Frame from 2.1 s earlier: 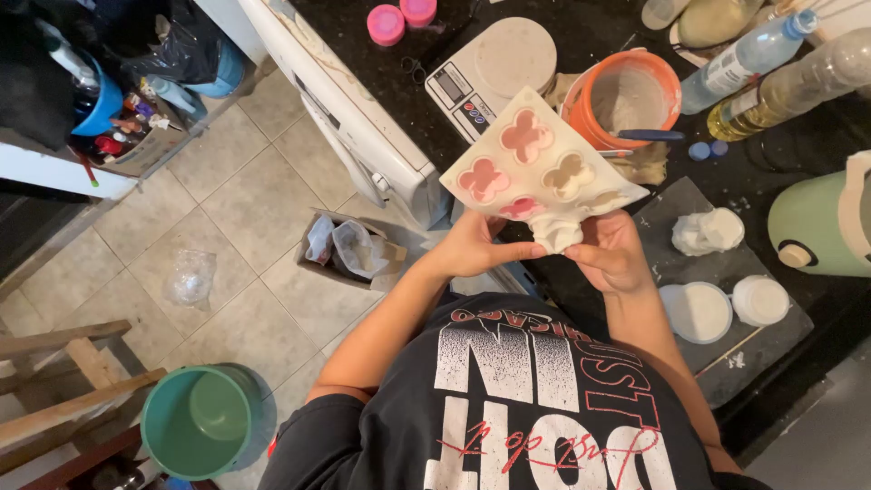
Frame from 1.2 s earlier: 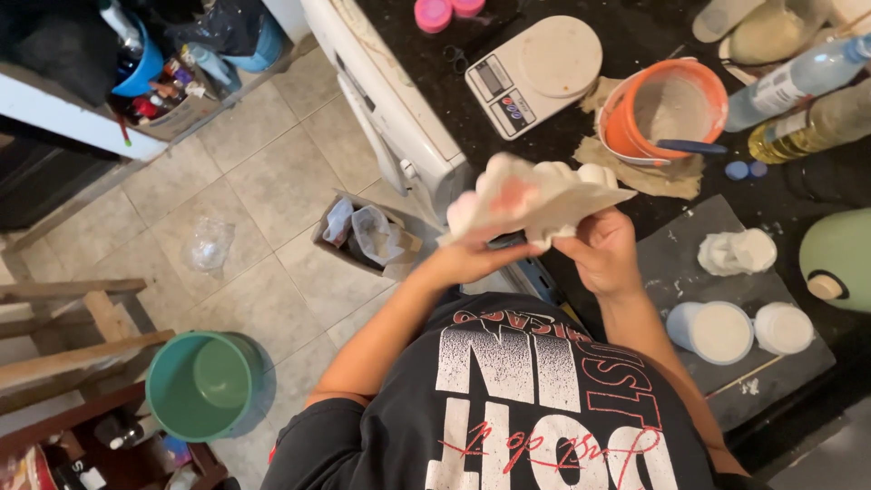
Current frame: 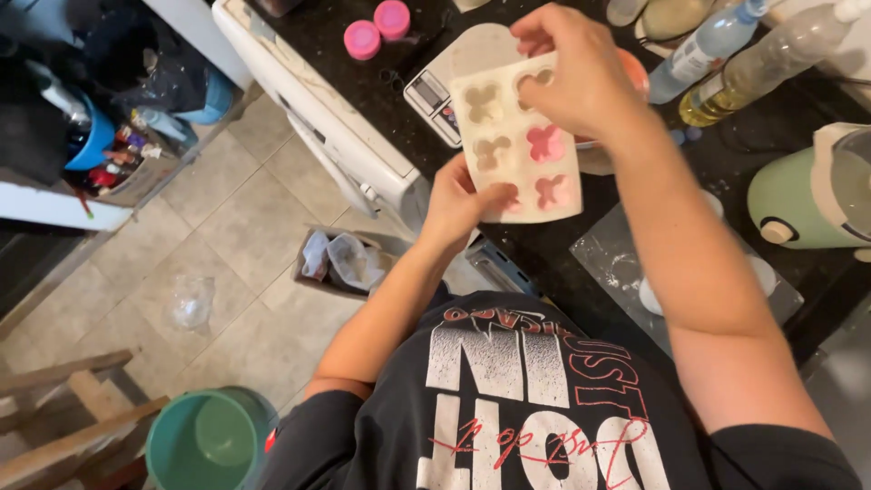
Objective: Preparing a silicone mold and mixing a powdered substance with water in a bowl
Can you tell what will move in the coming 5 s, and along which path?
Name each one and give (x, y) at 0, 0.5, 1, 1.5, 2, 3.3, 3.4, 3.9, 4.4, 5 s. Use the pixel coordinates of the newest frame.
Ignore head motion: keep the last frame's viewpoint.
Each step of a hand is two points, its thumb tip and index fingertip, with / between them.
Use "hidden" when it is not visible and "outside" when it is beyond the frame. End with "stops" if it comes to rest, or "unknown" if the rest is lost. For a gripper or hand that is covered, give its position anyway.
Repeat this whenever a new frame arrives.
white silicone mold with pink cavities: (517, 139) (520, 117) (507, 133) (510, 128) (494, 127) (534, 158) (537, 173) (533, 195) (532, 186) (533, 182)
clear bottle of yellow oil: (762, 65) (762, 65) (762, 65) (762, 65) (762, 65) (868, 50) (869, 32) (698, 151) (679, 129) (682, 113)
left hand: (514, 191)/(502, 159) (520, 160)/(489, 140) (523, 184)/(513, 182) (484, 174)/(505, 172) (516, 202)/(512, 159) (512, 143)/(529, 143) (525, 152)/(530, 156) (519, 179)/(537, 171) (515, 170)/(522, 165) (517, 164)/(538, 153)
right hand: (530, 84)/(517, 36) (517, 168)/(563, 135) (537, 177)/(542, 183) (528, 172)/(515, 163) (518, 171)/(516, 182) (830, 42)/outside (792, 85)/outside (693, 180)/(725, 69) (708, 105)/(743, 41) (716, 85)/(759, 31)

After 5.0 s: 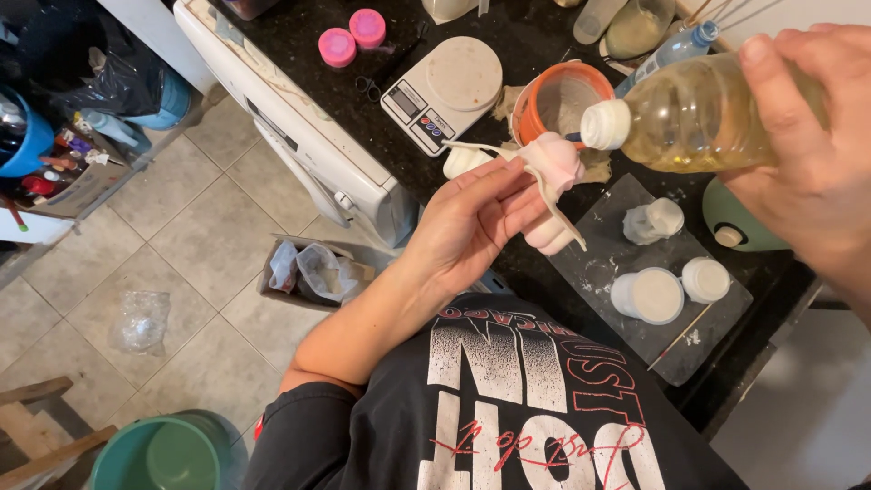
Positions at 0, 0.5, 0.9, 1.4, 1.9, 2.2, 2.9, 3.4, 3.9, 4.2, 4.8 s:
white silicone mold with pink cavities: (533, 185) (535, 185) (537, 186) (530, 177) (527, 180) (521, 179) (518, 183) (511, 178) (521, 147) (526, 178) (550, 188)
clear bottle of yellow oil: (700, 114) (702, 111) (700, 116) (756, 87) (752, 77) (721, 84) (728, 70) stops
left hand: (519, 167)/(537, 157) (520, 167)/(541, 158) (522, 168)/(537, 163) (526, 172)/(539, 162) (523, 179)/(529, 181) (516, 178)/(520, 176) (485, 175)/(534, 178) (489, 185)/(543, 183) (559, 256)/(555, 169) (510, 186)/(530, 185) (512, 190)/(541, 208)
right hand: (706, 95)/(756, 44) (713, 92)/(758, 35) (717, 100)/(753, 44) (690, 148)/(800, 12) (744, 54)/(813, 46) (701, 74)/(746, 69) (568, 245)/(548, 200) (560, 223)/(545, 184) (554, 211)/(567, 158) (559, 238)/(551, 201) (557, 242)/(552, 218)

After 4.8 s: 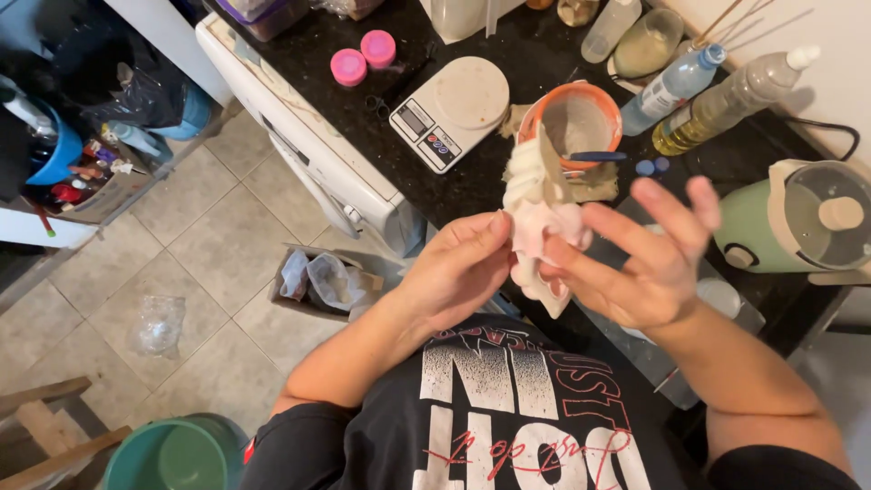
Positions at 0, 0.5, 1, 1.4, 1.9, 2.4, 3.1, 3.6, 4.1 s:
white silicone mold with pink cavities: (542, 220) (539, 245) (533, 256) (521, 243) (519, 250) (524, 269) (513, 270) (507, 266) (470, 260)
left hand: (504, 221)/(533, 239) (522, 237)/(540, 228) (512, 228)/(533, 231) (497, 211)/(506, 225) (497, 221)/(506, 229) (486, 222)/(531, 213) (473, 228)/(508, 210) (472, 229)/(502, 206) (436, 209)/(478, 183)
right hand: (548, 273)/(544, 250) (558, 283)/(540, 232) (545, 284)/(521, 220) (561, 278)/(535, 229) (564, 274)/(572, 214) (558, 251)/(564, 220) (554, 255)/(534, 225) (585, 286)/(566, 223) (566, 300)/(546, 258)

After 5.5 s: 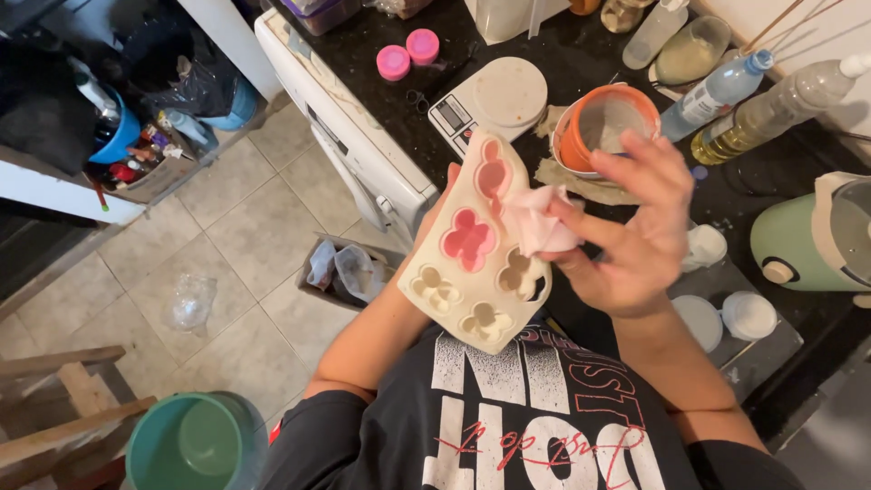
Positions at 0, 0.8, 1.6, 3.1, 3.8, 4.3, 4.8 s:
white silicone mold with pink cavities: (485, 245) (501, 246) (515, 245) (559, 261) (559, 255) (553, 266) (496, 261)
left hand: (431, 249)/(532, 180) (476, 289)/(544, 209) (531, 273)/(573, 198) (542, 335)/(551, 283) (545, 322)/(551, 280) (536, 329)/(541, 296) (474, 252)/(541, 255)
right hand: (550, 252)/(556, 206) (616, 286)/(595, 209) (585, 280)/(570, 208) (630, 350)/(583, 257) (614, 353)/(577, 256) (650, 330)/(607, 235) (595, 332)/(555, 191)

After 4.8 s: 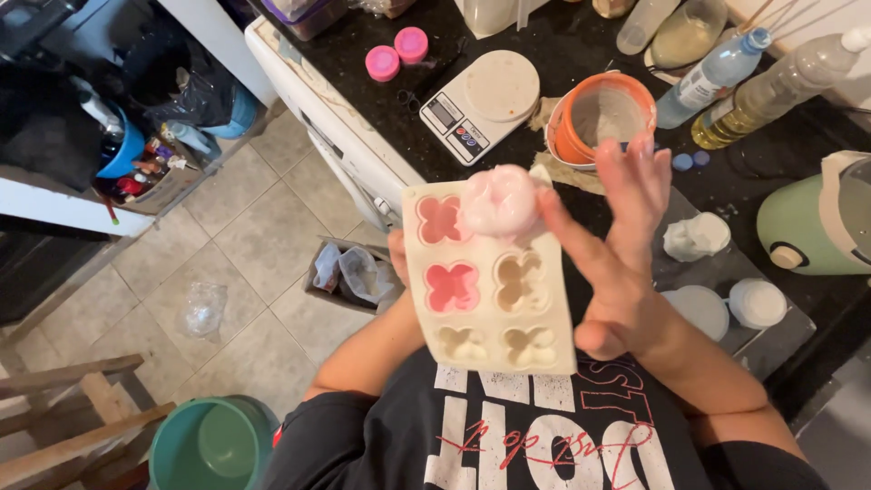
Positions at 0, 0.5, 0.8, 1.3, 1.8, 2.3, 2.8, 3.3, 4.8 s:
white silicone mold with pink cavities: (490, 272) (508, 252) (509, 250) (489, 246) (473, 246) (432, 260) (427, 253) (426, 255) (531, 237)
left hand: (470, 260)/(539, 261) (467, 261)/(525, 244) (468, 266)/(519, 235) (457, 268)/(507, 216) (438, 270)/(490, 201) (390, 234)/(437, 214) (370, 222)/(428, 198) (414, 258)/(454, 209) (525, 209)/(535, 196)
right hand: (589, 347)/(544, 201) (581, 324)/(544, 165) (569, 313)/(543, 160) (542, 321)/(536, 188) (495, 222)/(477, 193) (442, 223)/(424, 203) (462, 204)/(436, 193) (449, 210)/(430, 185) (626, 243)/(634, 234)

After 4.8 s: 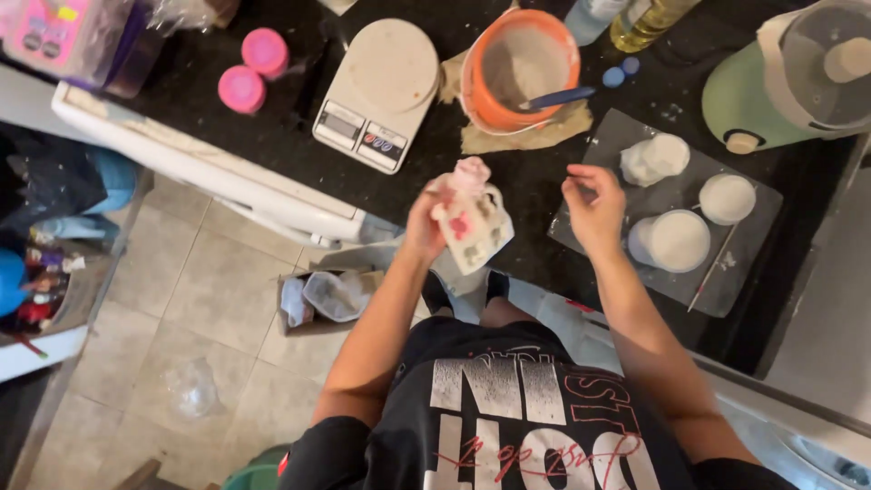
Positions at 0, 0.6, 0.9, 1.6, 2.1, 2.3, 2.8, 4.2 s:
white silicone mold with pink cavities: (470, 220) (446, 228) stops
small orange bucket with blue utensil: (521, 71) (505, 59) (495, 41) outside outside outside outside hidden
stained beige cloth: (528, 132) (528, 132) (528, 132) (514, 85) (493, 66) (496, 70) (502, 53) (518, 70)
left hand: (451, 196)/(454, 175) (458, 83)/(451, 103) (456, 51)/(457, 74) (420, 35)/(420, 72) (475, 64)/(477, 81) (484, 69)/(479, 90) (475, 45)/(499, 51) (492, 45)/(488, 52)
right hand: (566, 182)/(570, 170) (529, 167)/(531, 155) (533, 160)/(537, 150) (489, 105)/(482, 103) (466, 126)/(463, 103) (468, 121)/(474, 113) (494, 102)/(490, 61) (521, 100)/(528, 85)

